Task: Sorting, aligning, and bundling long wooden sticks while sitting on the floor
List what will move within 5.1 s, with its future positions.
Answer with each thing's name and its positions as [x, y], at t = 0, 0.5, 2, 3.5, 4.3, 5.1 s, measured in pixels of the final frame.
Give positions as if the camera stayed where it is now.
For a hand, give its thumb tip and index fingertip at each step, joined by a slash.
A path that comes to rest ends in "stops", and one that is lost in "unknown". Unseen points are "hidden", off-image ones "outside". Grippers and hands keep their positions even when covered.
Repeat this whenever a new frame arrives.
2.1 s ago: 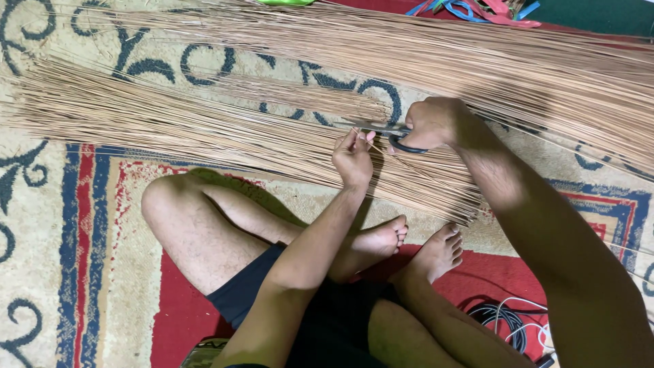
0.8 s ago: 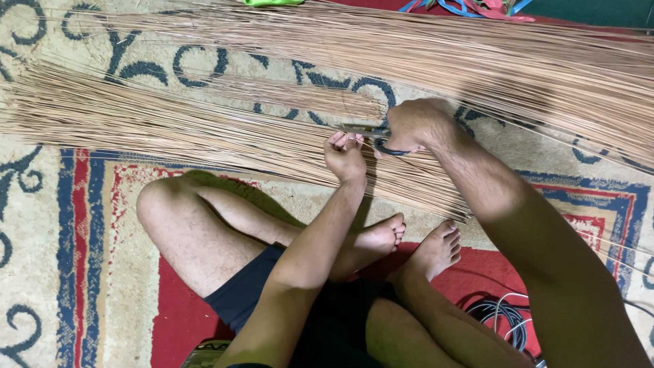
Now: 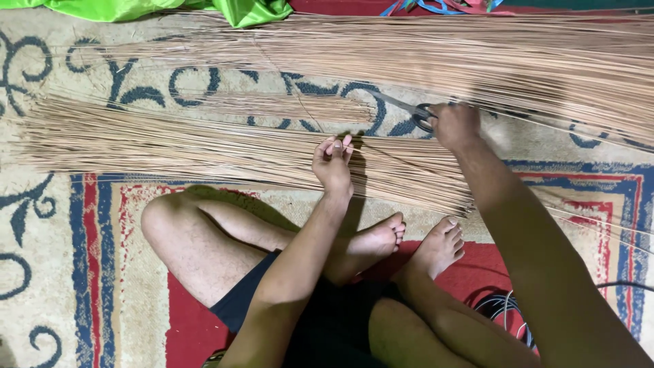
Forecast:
left hand: [337, 144]/[335, 139] [302, 137]/[299, 133] [332, 163]/[335, 161] [323, 169]/[327, 168] [406, 194]/[409, 159] [399, 201]/[411, 161]
right hand: [429, 121]/[440, 122] [387, 159]/[386, 163] [393, 170]/[391, 170] [417, 178]/[411, 174] [519, 182]/[505, 175] [506, 191]/[479, 199]

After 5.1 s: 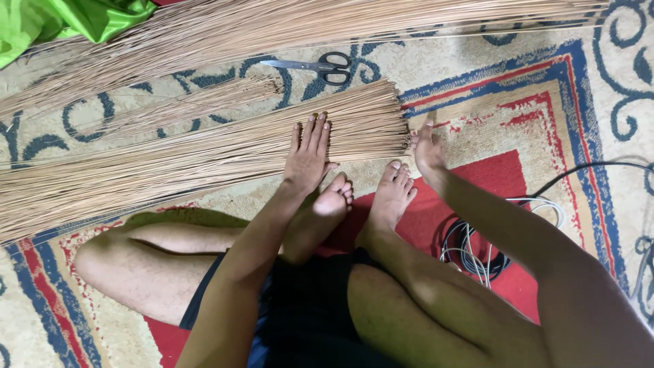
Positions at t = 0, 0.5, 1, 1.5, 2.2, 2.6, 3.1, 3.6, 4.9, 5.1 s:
long thin wooden stick: hidden hidden hidden hidden hidden hidden [303, 42] [268, 108] [299, 127] [298, 126]
left hand: [335, 167]/[328, 124] [332, 166]/[326, 123] [330, 168]/[323, 123] [283, 161]/[259, 121] [227, 108]/[216, 90] [227, 111]/[218, 94] [233, 111]/[225, 94] [258, 118]/[260, 116] [287, 138]/[286, 138] [283, 134]/[281, 135]
right hand: [429, 122]/[411, 139] [415, 126]/[415, 144] [408, 117]/[409, 133] [367, 84]/[393, 75] [266, 66]/[265, 60] [273, 63]/[273, 60] [261, 68]/[260, 61] [277, 111]/[275, 110] [317, 130]/[319, 129] [315, 129]/[314, 128]

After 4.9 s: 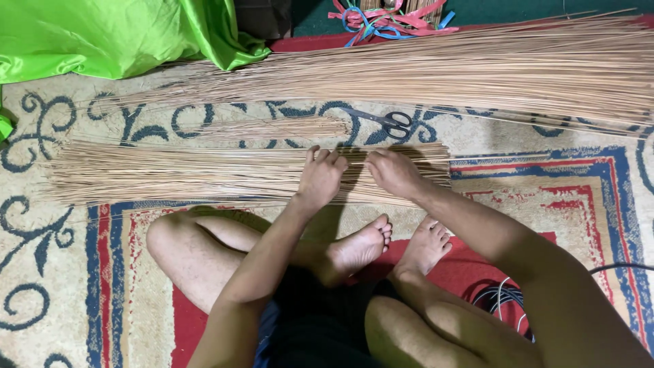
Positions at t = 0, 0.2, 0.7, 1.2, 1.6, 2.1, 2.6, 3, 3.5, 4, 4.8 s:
long thin wooden stick: [356, 163] [354, 162] [339, 162] [321, 164] [303, 162] [294, 163] [306, 161] [303, 162] [302, 151] [294, 143] [282, 137]
left hand: [344, 169]/[343, 168] [341, 165]/[339, 165] [327, 171]/[325, 168] [343, 167]/[344, 168] [343, 172]/[350, 162] [334, 178]/[342, 165] [364, 168]/[362, 167] [356, 165]/[356, 165] [347, 158]/[346, 158] [344, 146]/[359, 133] [356, 145]/[366, 130]
right hand: [369, 168]/[370, 168] [368, 168]/[367, 166] [385, 167]/[384, 165] [395, 169]/[394, 166] [437, 171]/[432, 167] [429, 169]/[426, 162] [450, 166]/[444, 161] [440, 172]/[437, 166] [441, 164]/[443, 151] [448, 139]/[453, 133] [461, 146]/[462, 153]

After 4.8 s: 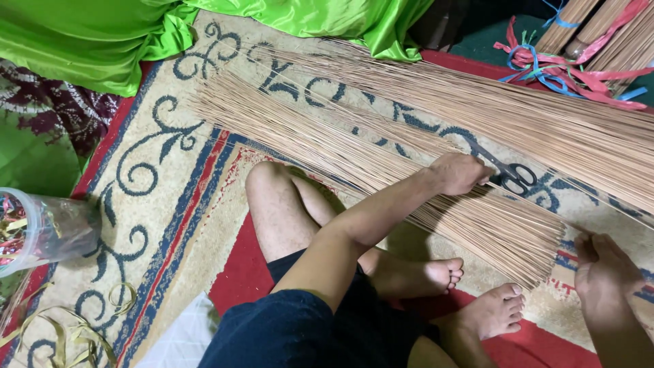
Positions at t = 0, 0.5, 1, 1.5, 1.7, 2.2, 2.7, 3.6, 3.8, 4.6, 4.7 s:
long thin wooden stick: [404, 143] [401, 150] [397, 145] [406, 177] [405, 176] [407, 170] [379, 126] hidden hidden hidden hidden
left hand: [476, 182]/[493, 173] [476, 188]/[482, 195] [475, 189]/[478, 190] [444, 201]/[447, 202] [445, 203]/[447, 202] [445, 200]/[449, 195] [410, 148]/[416, 145] [384, 119]/[392, 117] [392, 125]/[398, 123] [412, 127]/[415, 122] [414, 128]/[416, 123]
right hand: [595, 236]/[594, 243] [595, 236]/[593, 242] [588, 239]/[582, 243] [554, 247]/[559, 245] [550, 249]/[557, 245] [557, 236]/[565, 233] [480, 168]/[481, 163] [424, 152]/[429, 152] [435, 154]/[440, 154] [448, 113]/[452, 109] [447, 112]/[452, 110]

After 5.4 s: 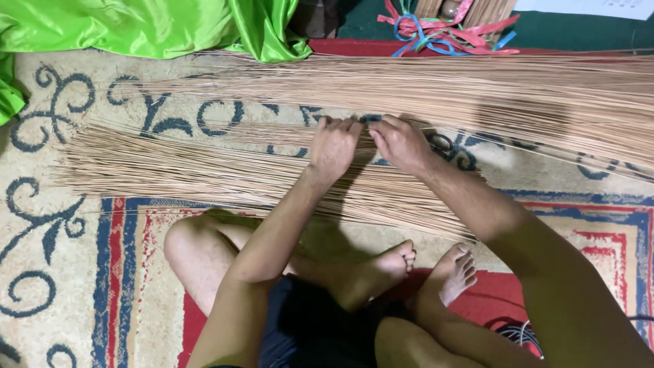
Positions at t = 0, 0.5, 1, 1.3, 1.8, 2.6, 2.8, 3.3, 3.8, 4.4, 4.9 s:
long thin wooden stick: [366, 126] [391, 158] [378, 167] [394, 173] [342, 166] [347, 171] [352, 178] [347, 178] [344, 177] [341, 176] [338, 178]
left hand: [352, 135]/[358, 132] [359, 161]/[361, 160] [335, 164]/[340, 162] [381, 182]/[381, 181] [328, 170]/[327, 170] [388, 181]/[395, 184] [397, 189]/[409, 190] [395, 189]/[400, 189] [391, 189]/[395, 188] [392, 179]/[398, 178] [389, 176]/[398, 177]
right hand: [373, 133]/[372, 130] [421, 165]/[420, 163] [444, 174]/[444, 174] [411, 181]/[411, 180] [445, 180]/[445, 180] [471, 196]/[466, 191] [481, 201]/[475, 198] [474, 203]/[472, 202] [481, 204]/[480, 197] [494, 176]/[505, 162] [497, 171]/[512, 158]

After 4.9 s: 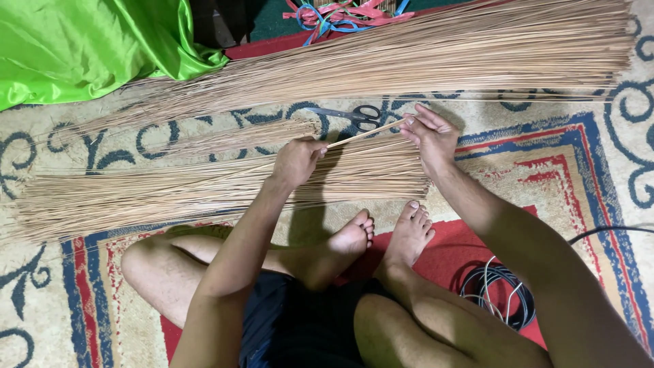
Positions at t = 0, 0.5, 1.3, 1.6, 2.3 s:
left hand: [321, 152]/[330, 150] [320, 151]/[321, 160] [320, 161]/[321, 168] [316, 165]/[318, 173] [326, 169]/[327, 171]
right hand: [407, 119]/[417, 104] [418, 124]/[426, 113] [381, 126]/[381, 108] [486, 80]/[436, 82] [378, 120]/[374, 121]

